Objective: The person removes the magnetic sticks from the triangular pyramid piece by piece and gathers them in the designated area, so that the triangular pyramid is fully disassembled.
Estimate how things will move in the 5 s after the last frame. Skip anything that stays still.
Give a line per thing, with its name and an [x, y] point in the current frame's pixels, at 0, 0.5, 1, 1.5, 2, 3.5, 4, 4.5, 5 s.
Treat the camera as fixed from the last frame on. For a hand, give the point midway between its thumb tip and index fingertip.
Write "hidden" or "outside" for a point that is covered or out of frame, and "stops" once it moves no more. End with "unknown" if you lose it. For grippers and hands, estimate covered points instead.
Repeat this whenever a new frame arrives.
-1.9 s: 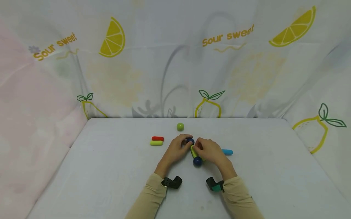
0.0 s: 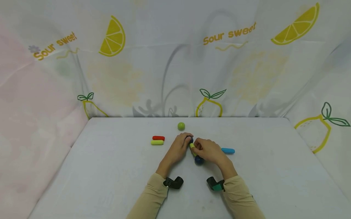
dark blue magnetic ball: [190, 140] [187, 136] [176, 126] [173, 125] stops
yellow-green magnetic stick: [194, 150] [193, 153] [193, 153] [192, 154] [192, 153] [192, 154] [188, 155] [188, 156] [187, 159]
left hand: [189, 138] [187, 134] [176, 125] [173, 124] [172, 123] [192, 157] [190, 157] [189, 158] [188, 160]
right hand: [190, 149] [190, 152] [190, 152] [189, 152] [190, 150] [196, 160] [195, 156] stops

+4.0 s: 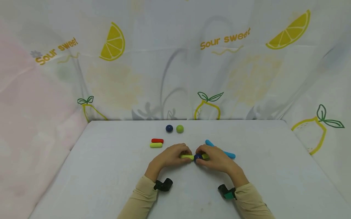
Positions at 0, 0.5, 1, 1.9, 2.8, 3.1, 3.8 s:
yellow-green magnetic stick: [187, 157] [187, 158] [186, 161] [171, 150] [156, 146] stops
left hand: [188, 160] [187, 160] [186, 163] [170, 152] [155, 148] stops

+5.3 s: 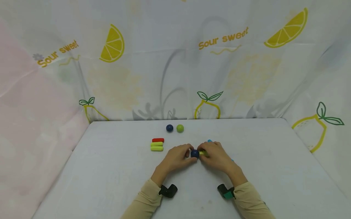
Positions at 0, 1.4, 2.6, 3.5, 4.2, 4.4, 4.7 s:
dark blue magnetic ball: [195, 154] [195, 154] [193, 150] [191, 133] [191, 127] stops
yellow-green magnetic stick: [204, 153] [205, 154] [205, 155] [205, 157] [204, 162] stops
light blue magnetic stick: [210, 142] [209, 142] [208, 142] [208, 145] [202, 149] stops
left hand: [192, 156] [193, 157] [191, 152] [189, 134] [188, 128] stops
right hand: [196, 154] [197, 155] [196, 156] [205, 146] [201, 150] stops

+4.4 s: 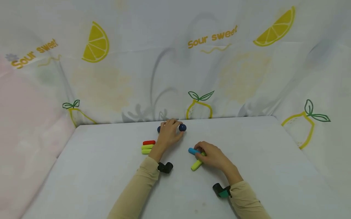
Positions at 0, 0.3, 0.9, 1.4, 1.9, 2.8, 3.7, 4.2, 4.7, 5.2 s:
dark blue magnetic ball: [183, 128] [184, 127] [181, 129] [177, 136] stops
light blue magnetic stick: [194, 151] [193, 152] [192, 154] [189, 156] [188, 155] [188, 155] [180, 153] [174, 155] [162, 154] [153, 156]
left hand: [180, 128] [181, 127] [178, 128] [183, 142] [186, 156] [187, 157] [178, 156] [173, 157] [161, 156] [152, 158]

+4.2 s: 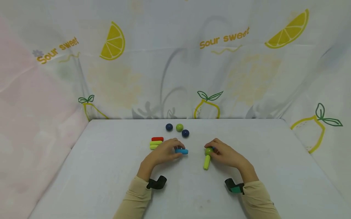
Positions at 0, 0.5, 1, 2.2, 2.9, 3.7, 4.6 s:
light blue magnetic stick: [182, 151] [170, 150] [161, 151] [155, 152] stops
light blue magnetic stick: hidden hidden hidden [206, 144] [195, 150] [191, 154] [190, 155]
green magnetic ball: [209, 151] [208, 151] [208, 151] [206, 155] [205, 154] [201, 156] [200, 156]
left hand: [180, 154] [168, 152] [160, 153] [153, 153] [168, 152] [190, 155] [190, 156]
right hand: [205, 151] [204, 152] [202, 152] [200, 155] [199, 154] [195, 156] [196, 155]

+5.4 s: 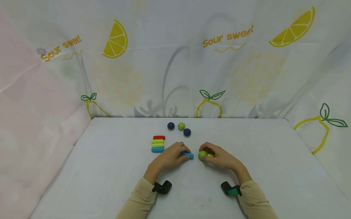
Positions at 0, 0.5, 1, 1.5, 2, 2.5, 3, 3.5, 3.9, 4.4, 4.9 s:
light blue magnetic stick: [188, 156] [186, 156] [183, 155] [173, 154] [164, 151] [152, 154] [155, 153] stops
green magnetic ball: [202, 155] [202, 155] [202, 155] [202, 155] [202, 155] [202, 155] [201, 155] [200, 154] [200, 154] [198, 154] [196, 150]
left hand: [187, 157] [186, 157] [182, 156] [172, 156] [162, 153] [150, 155] [152, 155] [166, 153] [199, 158] [199, 157] [196, 151]

